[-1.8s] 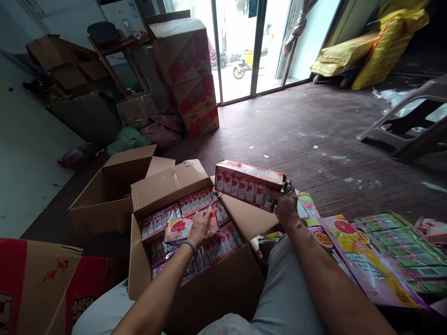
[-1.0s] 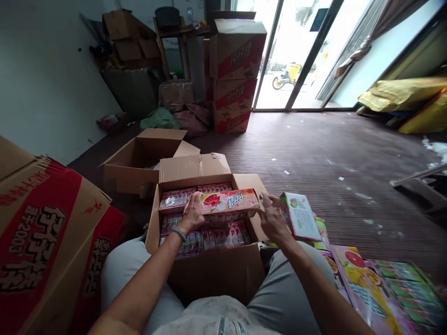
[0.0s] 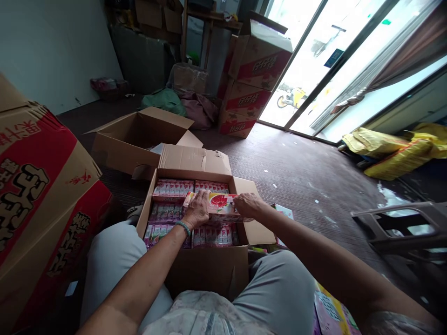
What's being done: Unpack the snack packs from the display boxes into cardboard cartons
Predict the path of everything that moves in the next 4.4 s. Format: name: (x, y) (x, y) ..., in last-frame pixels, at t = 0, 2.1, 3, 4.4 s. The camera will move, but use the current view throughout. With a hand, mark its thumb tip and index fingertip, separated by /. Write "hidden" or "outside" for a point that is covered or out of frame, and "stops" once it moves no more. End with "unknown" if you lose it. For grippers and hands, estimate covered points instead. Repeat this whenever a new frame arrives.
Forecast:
pink grapefruit snack display box: (215, 205) (320, 247) stops
pink grapefruit snack display box: hidden (218, 214) (220, 217) (299, 218)
small cutter knife: hidden hidden (248, 217) (304, 228)
left hand: (206, 208)/(211, 192) (207, 224)/(204, 206) (203, 222)/(202, 209) (229, 228)/(234, 204)
right hand: (239, 206)/(237, 208) (238, 213)/(233, 210) (252, 218)/(250, 219) (306, 231)/(310, 214)

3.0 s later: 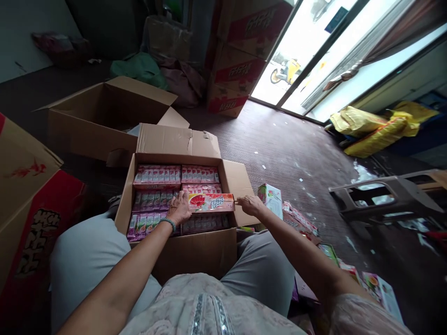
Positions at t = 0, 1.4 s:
pink grapefruit snack display box: (208, 203) (282, 199)
small cutter knife: (237, 201) (292, 210)
left hand: (191, 209)/(190, 196) (217, 214)/(222, 189)
right hand: (241, 202)/(240, 203) (293, 213)/(299, 196)

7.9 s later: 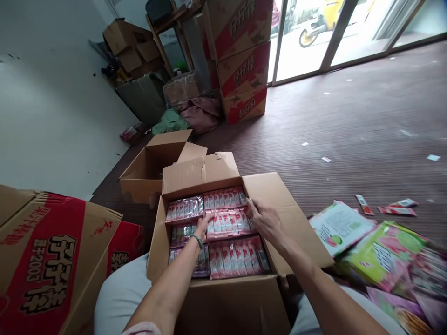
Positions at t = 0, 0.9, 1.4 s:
pink grapefruit snack display box: (229, 222) (227, 265) (224, 266)
left hand: (218, 211)/(217, 215) (211, 283)/(201, 253) (209, 276)/(201, 252)
right hand: (248, 201)/(249, 212) (209, 273)/(211, 271) (218, 270)/(219, 266)

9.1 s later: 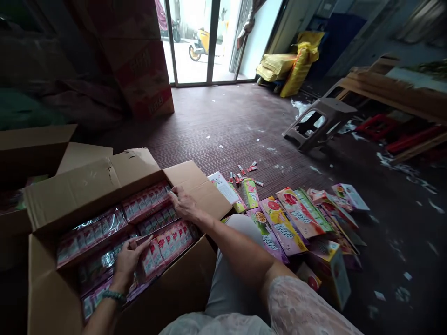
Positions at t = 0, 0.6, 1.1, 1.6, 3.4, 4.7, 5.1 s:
pink grapefruit snack display box: (164, 247) (174, 248) (187, 235) (190, 235) (253, 181) (230, 168) (230, 168)
pink grapefruit snack display box: (147, 201) (147, 201) (147, 201) (147, 201) (147, 201) (158, 244) (159, 245)
right hand: (165, 195)/(169, 193) (144, 281)/(147, 278) (126, 327)/(136, 319) (120, 331)/(123, 325) (193, 193)/(195, 192) (169, 226)/(169, 229) (136, 263)/(139, 263)

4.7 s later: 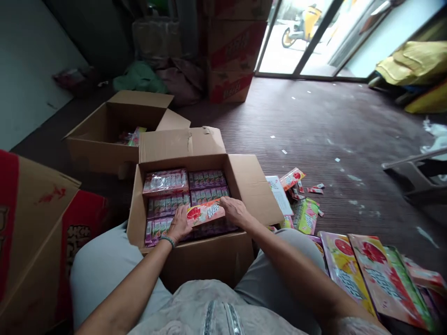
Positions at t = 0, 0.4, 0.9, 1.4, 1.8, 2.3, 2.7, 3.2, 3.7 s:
pink grapefruit snack display box: (206, 213) (206, 214) (206, 213) (191, 213) (222, 178) (305, 196) (295, 180) (320, 179) (320, 179)
pink grapefruit snack display box: (166, 182) (166, 182) (166, 182) (166, 182) (166, 182) (165, 182) (181, 225) (187, 230) (187, 225)
small cutter knife: hidden hidden hidden hidden (243, 189) (295, 211) (290, 213) (284, 215) hidden
left hand: (196, 224)/(192, 205) (190, 229)/(187, 209) (188, 223)/(187, 212) (174, 226)/(174, 210) (176, 190)/(163, 183) (175, 188)/(169, 171) (183, 220)/(181, 201) (187, 222)/(179, 219) (183, 218)/(177, 212)
right hand: (223, 204)/(221, 206) (190, 218)/(190, 219) (227, 208)/(231, 206) (197, 219)/(192, 203) (234, 197)/(243, 184) (285, 211)/(289, 201) (285, 209)/(290, 202) (286, 215)/(287, 212) (276, 209)/(283, 204)

